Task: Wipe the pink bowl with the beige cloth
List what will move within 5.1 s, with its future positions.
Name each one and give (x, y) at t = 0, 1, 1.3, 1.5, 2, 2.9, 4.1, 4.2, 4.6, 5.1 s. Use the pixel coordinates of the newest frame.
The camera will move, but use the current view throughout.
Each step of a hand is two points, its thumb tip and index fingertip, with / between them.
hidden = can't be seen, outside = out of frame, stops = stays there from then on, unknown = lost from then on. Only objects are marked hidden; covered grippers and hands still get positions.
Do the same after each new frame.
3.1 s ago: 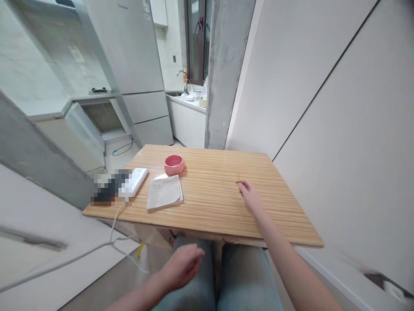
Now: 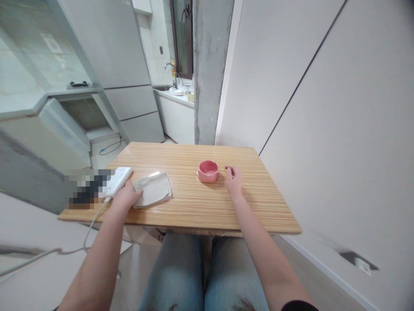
pink bowl: (208, 171) (208, 171) (206, 170) (205, 167) (201, 163) (201, 160) (200, 162) (200, 163) (204, 162) (201, 160)
beige cloth: hidden (224, 158) (214, 167) (212, 165) stops
right hand: (228, 168)/(224, 169) (217, 170)/(215, 164) (210, 181)/(208, 176) (207, 177)/(205, 176) (204, 174)/(201, 172) stops

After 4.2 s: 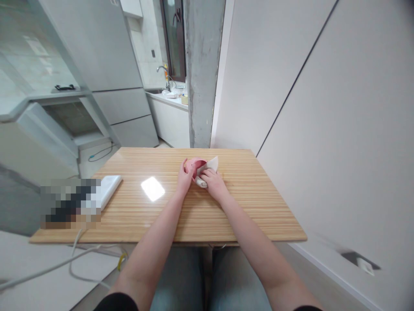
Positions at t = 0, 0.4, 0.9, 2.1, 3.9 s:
right hand: (202, 181)/(198, 179) (202, 179)/(199, 177) (200, 181)/(196, 178) (201, 180)/(196, 175) (208, 173)/(209, 159)

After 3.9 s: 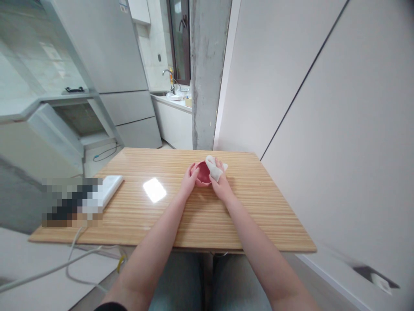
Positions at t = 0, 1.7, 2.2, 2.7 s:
left hand: (198, 167)/(196, 163) (206, 174)/(206, 164) (196, 165)/(201, 161) (195, 164)/(200, 161)
right hand: (211, 175)/(212, 161) (216, 175)/(216, 163) (212, 175)/(209, 164) (206, 180)/(200, 172)

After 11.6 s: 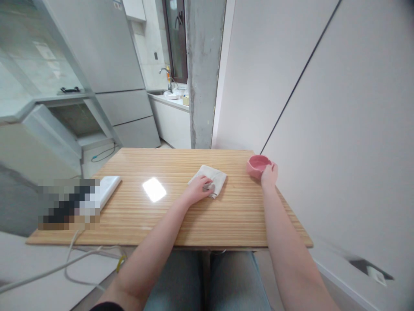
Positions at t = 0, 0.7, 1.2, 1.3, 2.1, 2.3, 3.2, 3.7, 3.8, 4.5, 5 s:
beige cloth: (211, 180) (211, 181) (211, 180) (210, 179) (205, 180) (203, 182) (203, 182) (201, 181) (202, 181) (205, 182) (199, 179)
left hand: (213, 192)/(214, 186) (205, 191)/(211, 188) (210, 192)/(210, 190) (210, 187)/(207, 188) (181, 166)/(181, 168) (177, 172)/(174, 170) (179, 177)/(180, 169) (176, 177)/(175, 170) (177, 177)/(178, 170) (183, 182)/(178, 170) (176, 177)/(168, 164)
right hand: (270, 166)/(268, 163) (267, 169)/(265, 168) (241, 165)/(237, 165) (222, 175)/(223, 182) (233, 168)/(231, 167) (230, 169)/(232, 166) (229, 184)/(232, 187) (226, 181)/(226, 178) (227, 183)/(225, 174) (229, 184)/(227, 177) (223, 185)/(223, 177)

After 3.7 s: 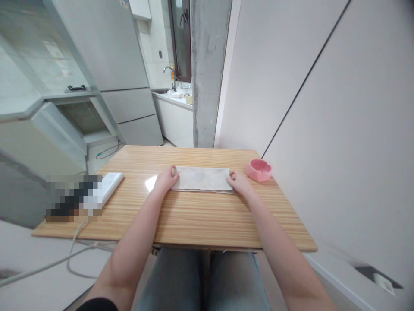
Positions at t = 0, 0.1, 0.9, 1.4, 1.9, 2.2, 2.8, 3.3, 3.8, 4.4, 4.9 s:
pink bowl: (259, 169) (259, 169) (259, 169) (259, 169) (259, 169) (259, 169) (259, 169) (259, 169) (259, 169) (252, 164) (200, 168)
beige cloth: (202, 179) (203, 179) (206, 180) (200, 177) (203, 177) (207, 179) (263, 201) (270, 203) stops
left hand: (177, 174)/(177, 168) (178, 174)/(179, 167) (184, 179)/(179, 168) (177, 174)/(170, 161) (209, 186)/(216, 179) (205, 178)/(207, 173) (200, 179)/(199, 184) (202, 185)/(202, 186) (202, 187)/(204, 187) (203, 183)/(205, 183) (201, 182)/(198, 180)

